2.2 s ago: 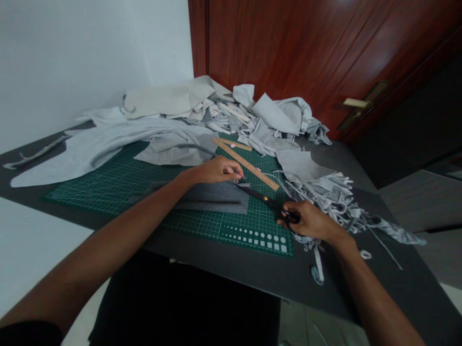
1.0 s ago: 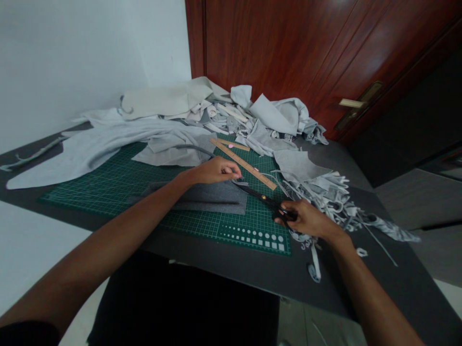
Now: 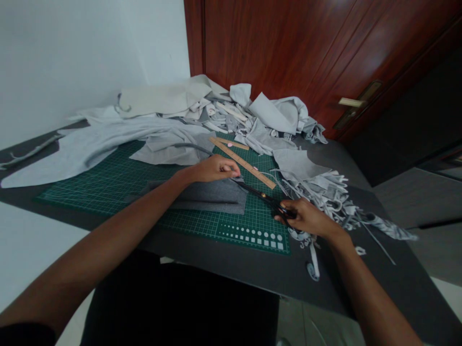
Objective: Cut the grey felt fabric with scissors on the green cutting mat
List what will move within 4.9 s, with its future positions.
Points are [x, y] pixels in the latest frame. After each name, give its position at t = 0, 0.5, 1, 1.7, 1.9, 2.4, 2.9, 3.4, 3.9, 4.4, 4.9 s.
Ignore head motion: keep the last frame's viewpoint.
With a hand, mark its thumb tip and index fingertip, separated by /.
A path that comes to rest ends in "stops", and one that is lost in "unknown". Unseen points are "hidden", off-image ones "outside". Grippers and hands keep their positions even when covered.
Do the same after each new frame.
left hand: [237, 177]/[238, 177] [238, 177]/[238, 178] [237, 178]/[238, 179] [237, 179]/[239, 178] [233, 190]/[243, 179] [223, 184]/[233, 175] [225, 179]/[228, 173] [229, 180]/[225, 176] [227, 178]/[225, 177] [225, 176]/[225, 177] [230, 178]/[227, 178]
right hand: [277, 218]/[290, 219] [277, 218]/[290, 220] [278, 217]/[289, 220] [278, 216]/[290, 220] [278, 216]/[292, 220] [278, 216]/[291, 221] [279, 219]/[289, 221] [277, 223]/[284, 221] [273, 218]/[280, 216] stops

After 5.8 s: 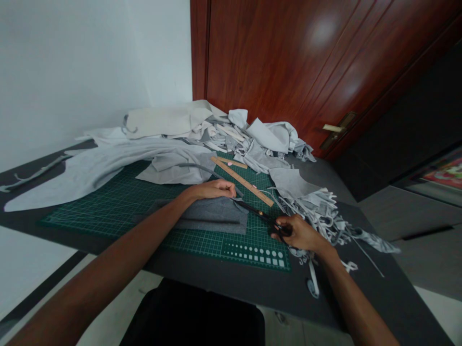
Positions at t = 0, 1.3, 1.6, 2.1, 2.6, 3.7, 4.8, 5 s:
dark grey felt piece: [200, 214] [200, 214] [202, 215] [202, 216] [203, 216] [206, 213] stops
left hand: [235, 198]/[230, 199] [228, 201]/[235, 198] [231, 201]/[237, 198] [234, 203]/[241, 197] [234, 204]/[243, 198] [231, 194]/[239, 193] [236, 195]/[234, 199] [236, 195]/[234, 199]
right hand: [273, 235]/[283, 236] [274, 234]/[288, 234] [274, 234]/[287, 234] [273, 236]/[287, 235] [273, 234]/[288, 234] [277, 233]/[291, 235] stops

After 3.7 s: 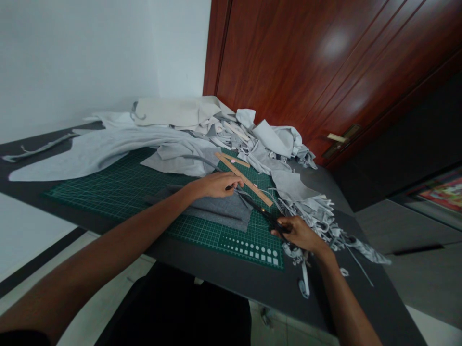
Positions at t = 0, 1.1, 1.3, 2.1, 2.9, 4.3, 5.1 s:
left hand: [231, 190]/[240, 189] [237, 191]/[234, 195] [237, 191]/[234, 195] [237, 191]/[235, 195] [238, 191]/[234, 197] [240, 192]/[235, 198] [234, 201]/[236, 197]

